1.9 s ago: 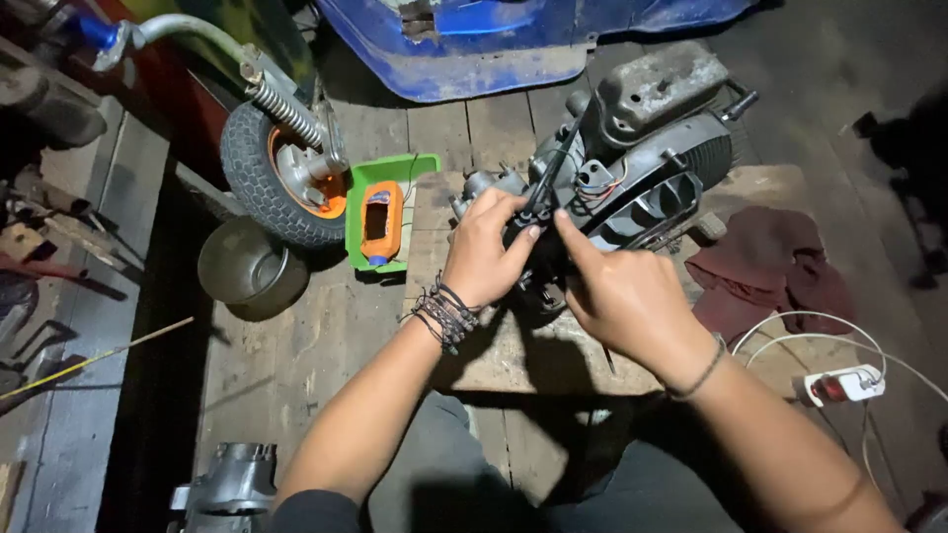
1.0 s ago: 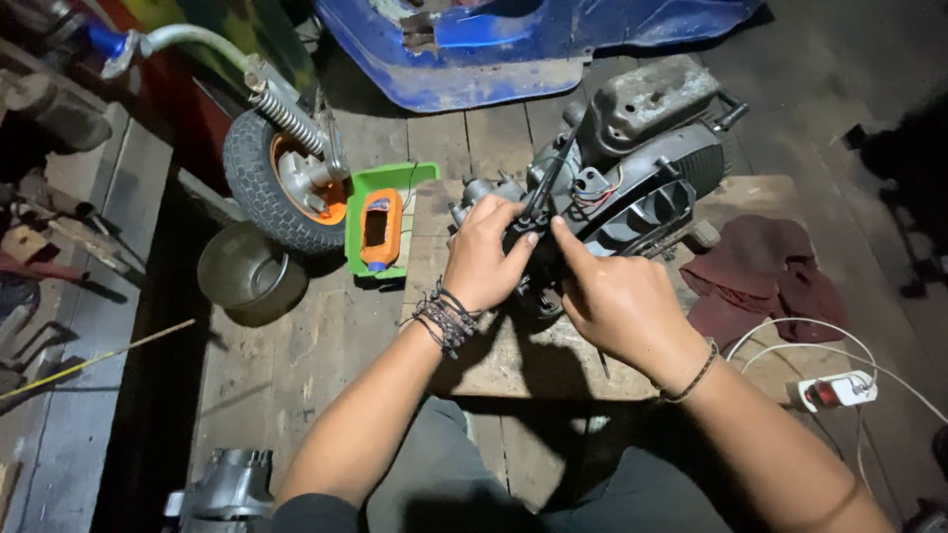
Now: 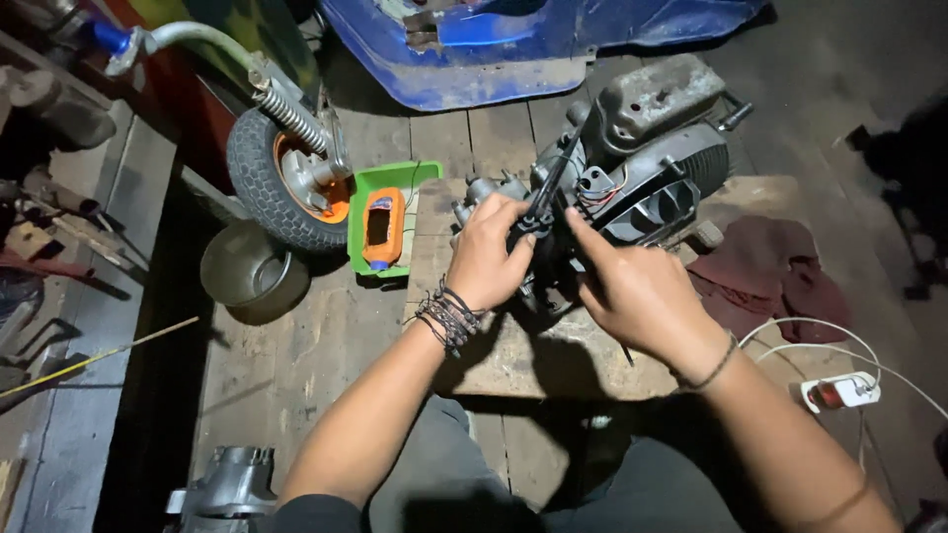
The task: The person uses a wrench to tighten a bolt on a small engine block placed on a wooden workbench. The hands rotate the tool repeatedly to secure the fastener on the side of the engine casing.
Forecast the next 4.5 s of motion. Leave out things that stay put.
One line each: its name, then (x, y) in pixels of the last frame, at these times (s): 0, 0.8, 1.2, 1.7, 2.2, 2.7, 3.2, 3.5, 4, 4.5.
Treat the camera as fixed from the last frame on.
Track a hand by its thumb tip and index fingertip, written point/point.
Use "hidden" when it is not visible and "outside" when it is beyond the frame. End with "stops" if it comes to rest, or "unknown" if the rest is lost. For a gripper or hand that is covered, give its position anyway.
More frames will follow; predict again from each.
flat black sheet-like tool: (576, 258) (572, 255) (574, 260) (585, 254) (575, 262) (563, 261) (555, 266) (572, 250) (576, 253) (578, 241)

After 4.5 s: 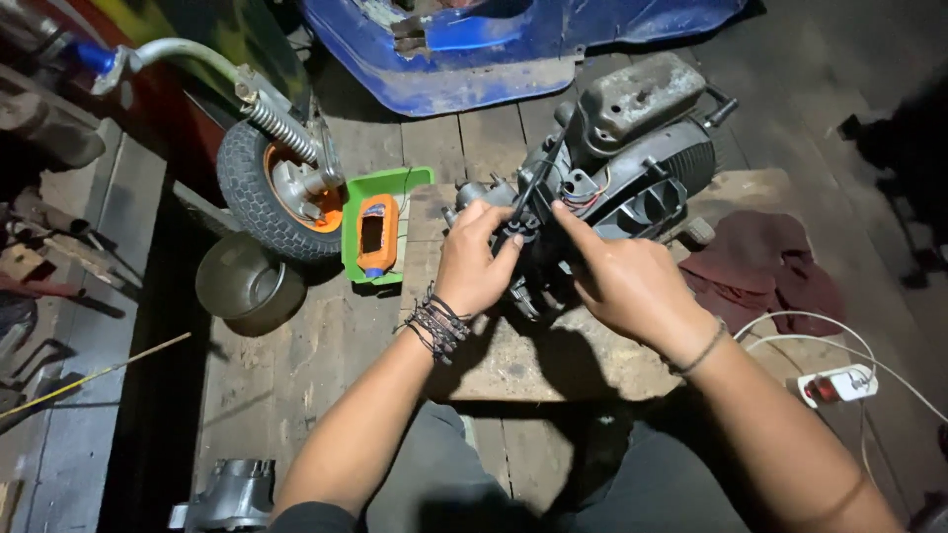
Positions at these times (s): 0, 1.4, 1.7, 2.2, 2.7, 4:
flat black sheet-like tool: (564, 244) (559, 244) (558, 251) (579, 243) (655, 135) (637, 182)
right hand: (581, 280)/(565, 208) (584, 276)/(557, 207) (574, 282)/(557, 212) (595, 292)/(576, 200) (637, 200)/(655, 179) (599, 196)/(615, 236)

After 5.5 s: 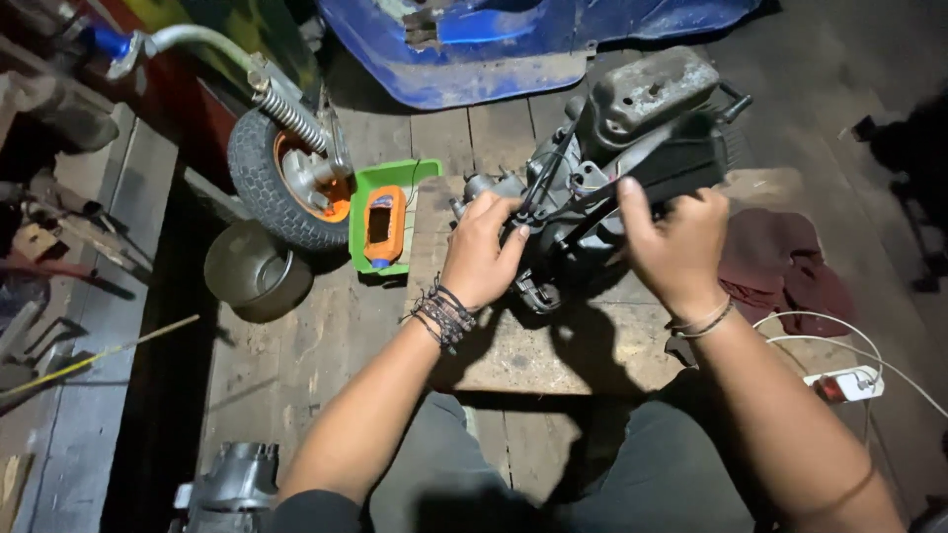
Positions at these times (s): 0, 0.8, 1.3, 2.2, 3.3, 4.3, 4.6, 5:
flat black sheet-like tool: (677, 166) (636, 177) (653, 168) (677, 164) (675, 162) (648, 167) (653, 168) (675, 159)
right hand: (621, 184)/(638, 222) (602, 197)/(633, 245) (613, 194)/(624, 218) (621, 191)/(644, 236) (614, 186)/(643, 242) (601, 193)/(621, 223) (600, 195)/(632, 226) (624, 176)/(647, 225)

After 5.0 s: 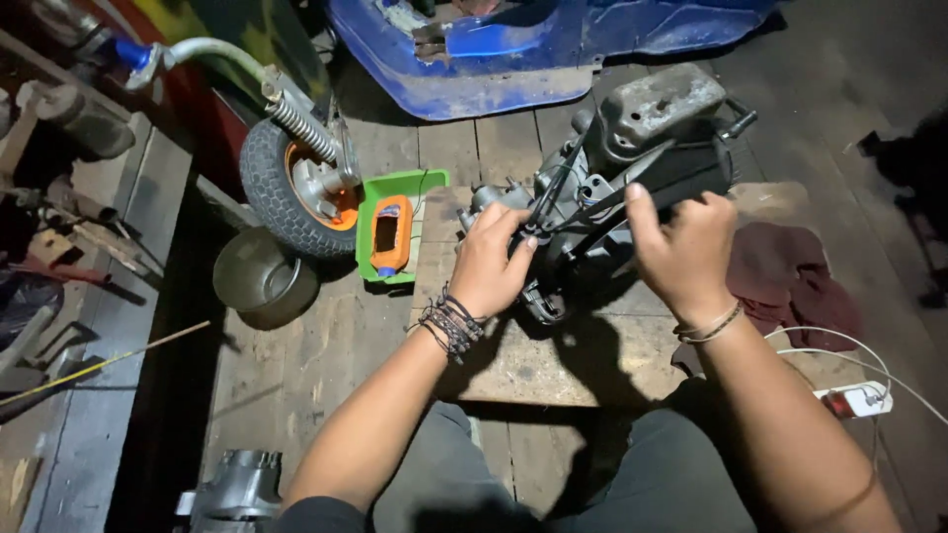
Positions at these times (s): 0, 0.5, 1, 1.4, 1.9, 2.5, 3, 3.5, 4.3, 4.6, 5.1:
flat black sheet-like tool: (683, 173) (679, 172) (683, 168) (625, 163) (621, 162) (627, 161) (655, 153) (658, 156) (672, 165) (644, 175) (624, 185)
right hand: (632, 189)/(654, 238) (621, 198)/(646, 243) (628, 186)/(650, 237) (600, 189)/(634, 229) (592, 197)/(632, 223) (604, 192)/(630, 222) (619, 182)/(643, 209) (613, 185)/(641, 216) (621, 191)/(654, 222) (604, 196)/(641, 229) (595, 214)/(632, 231)

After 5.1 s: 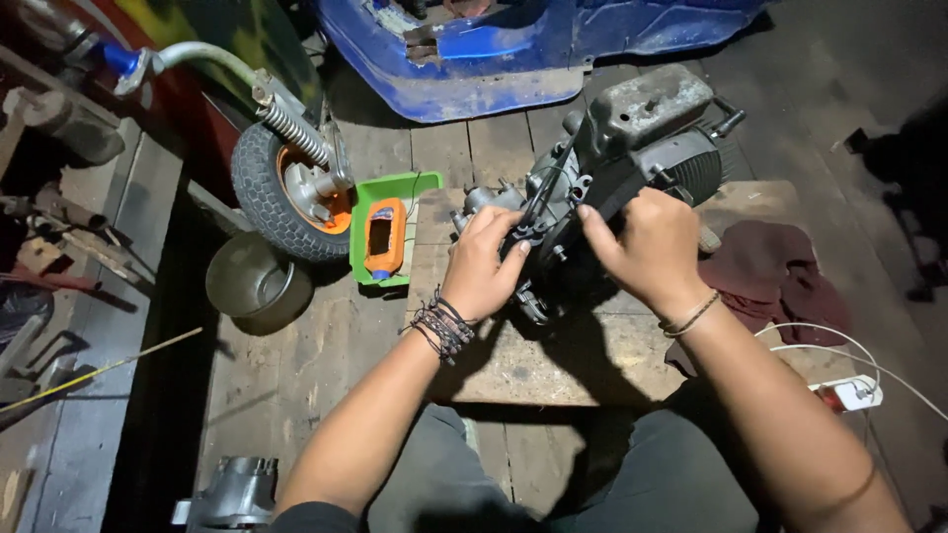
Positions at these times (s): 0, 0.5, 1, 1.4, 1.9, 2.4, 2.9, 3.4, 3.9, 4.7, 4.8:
flat black sheet-like tool: (613, 185) (638, 169) (654, 165) (614, 183) (613, 180) (634, 173) (611, 184) (600, 187) (626, 176) (622, 176) (617, 180)
right hand: (585, 214)/(622, 231) (607, 192)/(641, 223) (618, 194)/(650, 227) (589, 208)/(625, 229) (582, 210)/(622, 230) (607, 197)/(636, 228) (589, 216)/(622, 231) (579, 223)/(617, 232) (599, 212)/(644, 238) (594, 216)/(640, 241) (590, 218)/(633, 240)

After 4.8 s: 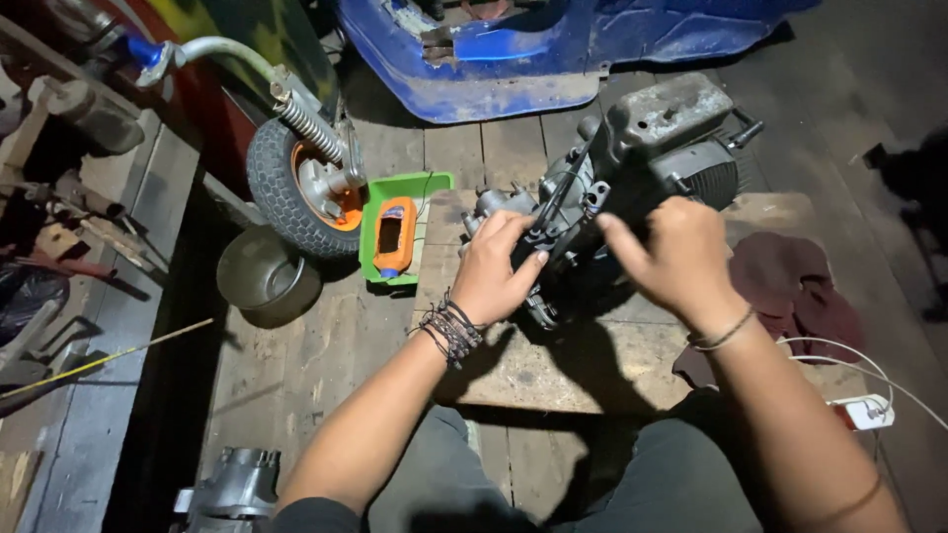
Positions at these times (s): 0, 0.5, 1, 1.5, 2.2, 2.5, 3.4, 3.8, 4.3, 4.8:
flat black sheet-like tool: (634, 188) (640, 190) (611, 206) (621, 198) (619, 199) (629, 193) (625, 198) (641, 187) (618, 198) (611, 201)
right hand: (605, 226)/(648, 249) (612, 222)/(661, 255) (594, 237)/(634, 257) (605, 230)/(649, 258) (600, 234)/(640, 255) (603, 229)/(639, 247) (599, 227)/(639, 257) (615, 220)/(655, 250) (598, 234)/(635, 254) (594, 235)/(628, 251)

